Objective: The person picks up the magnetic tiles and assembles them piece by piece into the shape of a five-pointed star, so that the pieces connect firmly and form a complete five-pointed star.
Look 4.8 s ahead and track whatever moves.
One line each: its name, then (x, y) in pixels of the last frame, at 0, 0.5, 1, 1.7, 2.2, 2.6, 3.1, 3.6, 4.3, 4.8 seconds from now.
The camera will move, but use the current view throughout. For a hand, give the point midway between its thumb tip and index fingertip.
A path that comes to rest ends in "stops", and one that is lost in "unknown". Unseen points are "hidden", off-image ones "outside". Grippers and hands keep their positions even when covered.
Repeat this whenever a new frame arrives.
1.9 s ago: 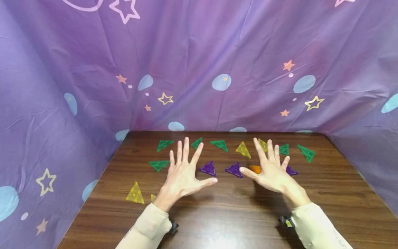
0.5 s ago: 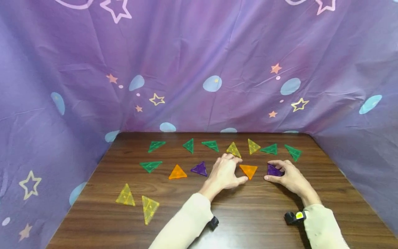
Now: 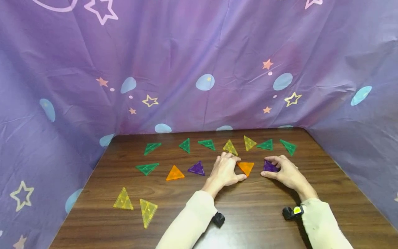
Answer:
purple triangle tile: (269, 167) (268, 167) (260, 169) (259, 169) (259, 168) (259, 168) (259, 168) (255, 169) stops
purple triangle tile: (221, 168) (221, 168) (221, 168) (221, 168) (221, 168) (227, 169) (234, 171) stops
left hand: (247, 166) (248, 166) (250, 166) (249, 164) (232, 167) (232, 169) (236, 169) (238, 168) (236, 167) (210, 160)
right hand: (266, 165) (265, 166) (257, 168) stops

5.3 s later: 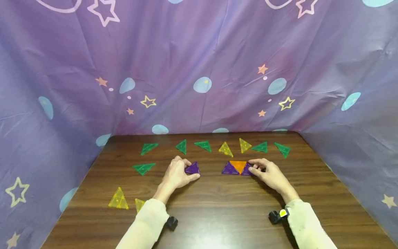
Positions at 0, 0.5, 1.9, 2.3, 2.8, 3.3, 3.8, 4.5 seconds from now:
purple triangle tile: (193, 169) (199, 172) (223, 188) (233, 189) (250, 187) (253, 181) stops
left hand: (201, 169) (206, 172) (224, 188) (234, 188) (251, 186) (256, 182) (255, 182) (225, 170)

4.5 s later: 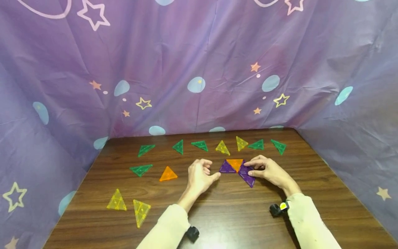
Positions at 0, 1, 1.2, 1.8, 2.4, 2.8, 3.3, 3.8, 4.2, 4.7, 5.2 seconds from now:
purple triangle tile: (244, 168) (243, 169) (244, 168) (244, 168) (244, 168) (242, 167) (238, 168) (237, 169) (237, 170) stops
orange triangle tile: (235, 164) (235, 165) (235, 164) (236, 164) (235, 165) (234, 165) (229, 166) (228, 167) stops
purple triangle tile: (226, 168) (226, 168) (226, 168) (226, 168) (226, 168) (226, 168) (221, 170) (219, 170) stops
purple triangle tile: (249, 178) (249, 178) (249, 178) (249, 177) (249, 177) (247, 178) (242, 179) (241, 180) (241, 181) stops
orange triangle tile: (168, 175) (172, 176) (174, 177) (179, 178) (199, 181) (211, 182) (221, 181) (220, 180) (220, 183) stops
left hand: (221, 168) (177, 173) (177, 172) (183, 177) (202, 179) (213, 178) (222, 178) stops

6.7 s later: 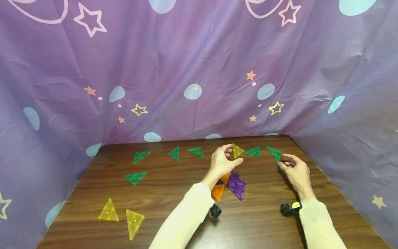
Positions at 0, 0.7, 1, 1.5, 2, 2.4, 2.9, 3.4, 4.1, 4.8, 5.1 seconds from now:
green triangle tile: (254, 152) (254, 152) (255, 153) (258, 164) (262, 170) (260, 167) (262, 166) (262, 165) (264, 163) (268, 164) (268, 164)
green triangle tile: (275, 154) (275, 154) (275, 154) (275, 154) (274, 155) (271, 159) (268, 162) (268, 162) (269, 159) stops
left hand: (242, 151) (260, 154) (262, 155) (262, 163) (265, 169) (260, 163) (263, 164) (263, 162) (220, 156) stops
right hand: (284, 157) (284, 156) (285, 156) (285, 155) (281, 160) (277, 163) (274, 164) (272, 164) (273, 162) (247, 151) (244, 152)

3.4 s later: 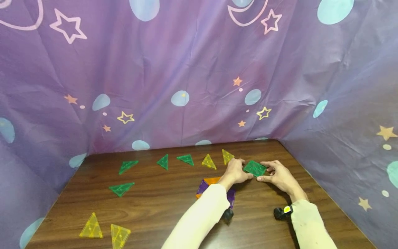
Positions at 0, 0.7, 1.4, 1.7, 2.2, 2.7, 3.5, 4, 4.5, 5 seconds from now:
yellow triangle tile: (208, 162) (208, 162) (208, 162) (208, 162) (209, 161) (213, 163) (216, 164) stops
yellow triangle tile: (226, 156) (226, 156) (226, 156) (226, 156) (225, 158) (221, 163) (223, 164) stops
left hand: (253, 167) (210, 163) (211, 164) (211, 162) (213, 166) (215, 165) (215, 164) (198, 159) (172, 162) (171, 163)
right hand: (262, 169) (263, 167) (237, 157) (234, 157) (231, 162) (228, 167) (227, 165) (230, 162) (232, 156) (231, 153)

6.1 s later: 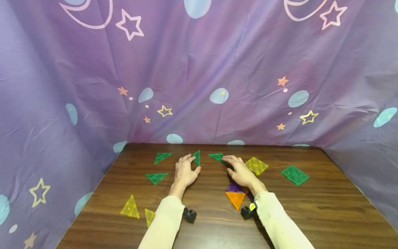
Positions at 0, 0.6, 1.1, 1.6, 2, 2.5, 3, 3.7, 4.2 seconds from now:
green triangle tile: (197, 158) (204, 163) (211, 166) stops
green triangle tile: (217, 157) (223, 163) (219, 166) stops
green triangle tile: (156, 178) (156, 178) (156, 178) (156, 178) (156, 178) (160, 178) (166, 177) (170, 177) (171, 177)
left hand: (203, 161) (209, 165) (216, 165) (215, 165) (206, 157) (164, 166) (167, 170) (171, 171) (163, 159)
right hand: (230, 162) (227, 166) (224, 164) (224, 164) (224, 164) (224, 165) (224, 156) (180, 172) (182, 177)

